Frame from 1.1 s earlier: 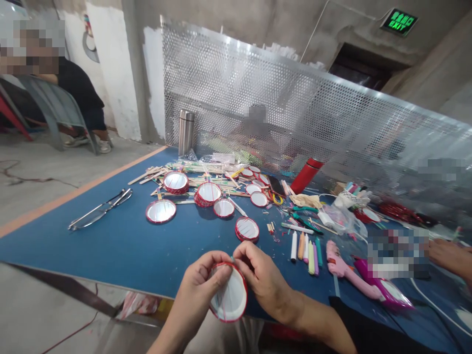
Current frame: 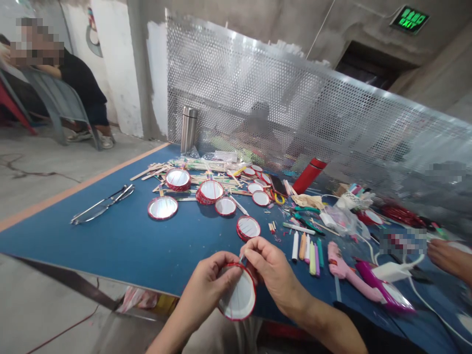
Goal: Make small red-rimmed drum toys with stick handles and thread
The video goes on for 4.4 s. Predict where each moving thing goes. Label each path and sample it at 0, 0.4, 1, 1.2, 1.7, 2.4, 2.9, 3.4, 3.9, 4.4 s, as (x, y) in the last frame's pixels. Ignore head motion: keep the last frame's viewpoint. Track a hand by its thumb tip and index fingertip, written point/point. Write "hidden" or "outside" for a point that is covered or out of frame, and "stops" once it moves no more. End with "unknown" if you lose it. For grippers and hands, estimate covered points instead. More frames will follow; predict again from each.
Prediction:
red-rimmed white drum disc: (237, 292) (237, 293) (239, 293) (239, 293) (236, 288) (236, 287) (236, 286) (234, 292) (248, 279) (246, 276)
left hand: (245, 267)/(242, 272) (243, 266)/(238, 272) (241, 268)/(238, 275) (239, 269)/(238, 275) (235, 264)/(233, 268) (235, 264)/(233, 268) (241, 270)/(240, 273) (246, 284)/(246, 279) (253, 288)/(245, 276) (244, 278)/(245, 269)
right hand: (244, 248)/(246, 257) (243, 251)/(248, 257) (256, 266)/(259, 276) (256, 285)/(257, 301) (256, 302)/(258, 315) (260, 310)/(258, 321) (273, 336)/(270, 336) (253, 297)/(246, 298) (272, 297)/(262, 300) (268, 303)/(259, 299)

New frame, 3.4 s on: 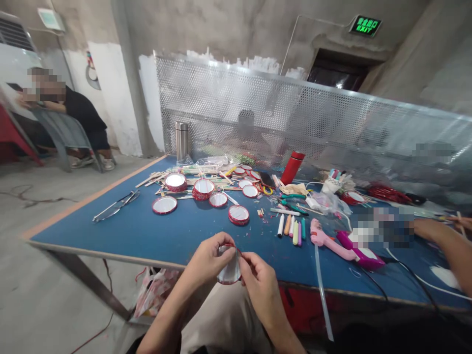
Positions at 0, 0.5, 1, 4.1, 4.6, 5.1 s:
red-rimmed white drum disc: (229, 265) (241, 253) (240, 253) (208, 209) stops
red-rimmed white drum disc: (250, 191) (250, 191) (250, 191) (249, 192) (244, 247) (244, 247)
right hand: (239, 256)/(235, 261) (252, 251)/(247, 260) (250, 258)/(246, 261) (251, 197)/(251, 197) (250, 214)/(252, 218) (253, 196)/(255, 197)

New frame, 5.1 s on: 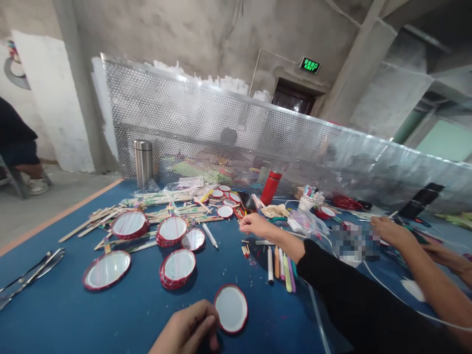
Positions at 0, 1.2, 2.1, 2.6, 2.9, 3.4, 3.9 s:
red-rimmed white drum disc: (231, 309) (230, 299) (222, 303) (232, 323) (231, 326) (227, 330) (207, 309)
right hand: (236, 229)/(238, 229) (243, 314)/(237, 304) (233, 311)/(235, 305) (248, 342)/(243, 351) (241, 313)/(234, 314) (239, 307)/(239, 310) (212, 351)/(214, 346)

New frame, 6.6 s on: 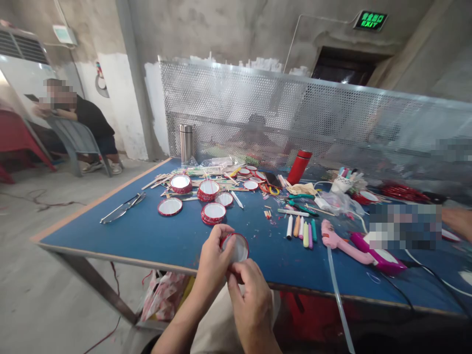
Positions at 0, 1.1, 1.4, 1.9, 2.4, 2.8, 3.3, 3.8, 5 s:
red-rimmed white drum disc: (236, 250) (243, 261) (243, 260) (242, 265) (243, 268) (244, 269) (243, 271) (238, 270) (237, 271)
left hand: (232, 237)/(233, 232) (241, 242)/(241, 249) (242, 243)/(242, 249) (244, 247)/(243, 253) (246, 248)/(245, 255) (246, 249)/(246, 256) (245, 249)/(246, 255) (242, 248)/(245, 249) (242, 248)/(246, 241)
right hand: (233, 272)/(227, 273) (272, 222)/(273, 219) (273, 224)/(274, 221) (270, 228)/(272, 226) (264, 231)/(268, 230) (272, 229)/(273, 232) (256, 230)/(259, 238) (246, 248)/(249, 251) (247, 250)/(254, 253)

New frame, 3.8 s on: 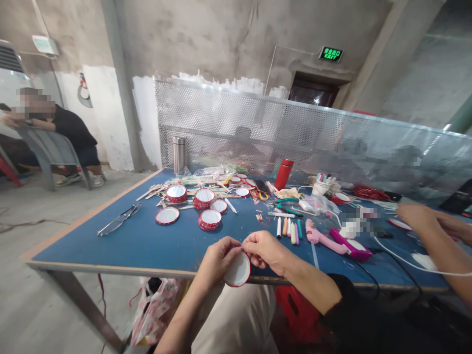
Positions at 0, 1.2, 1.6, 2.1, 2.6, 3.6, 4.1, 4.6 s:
red-rimmed white drum disc: (237, 267) (236, 269) (235, 266) (233, 276) (233, 271) (235, 262) (234, 267) (240, 269)
left hand: (239, 247)/(242, 249) (239, 248)/(242, 241) (236, 245)/(237, 249) (241, 253)/(236, 259) (236, 248)/(235, 255) (230, 244)/(234, 248) (231, 246)/(234, 252) (239, 259)/(242, 259)
right hand: (243, 247)/(245, 249) (243, 249)/(249, 251) (243, 247)/(248, 253) (249, 248)/(248, 255) (248, 257)/(245, 264) (239, 290)/(234, 297) (247, 276)/(241, 271) (250, 273)/(244, 266)

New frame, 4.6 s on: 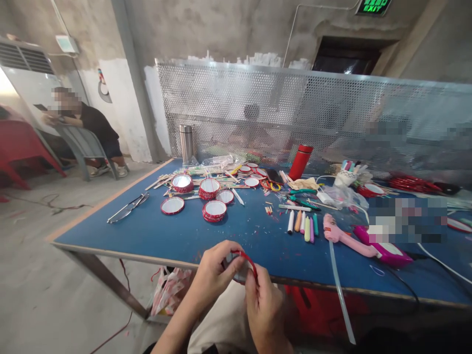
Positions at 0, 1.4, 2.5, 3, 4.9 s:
red-rimmed white drum disc: (242, 266) (237, 277) (237, 280) (238, 280) (240, 266)
left hand: (241, 257)/(244, 257) (234, 248)/(236, 255) (234, 248)/(233, 258) (242, 258)/(241, 258) (240, 247)/(240, 256)
right hand: (252, 272)/(247, 264) (246, 275)/(239, 274) (245, 278)/(238, 276) (246, 279)/(239, 275) (276, 195)/(277, 190)

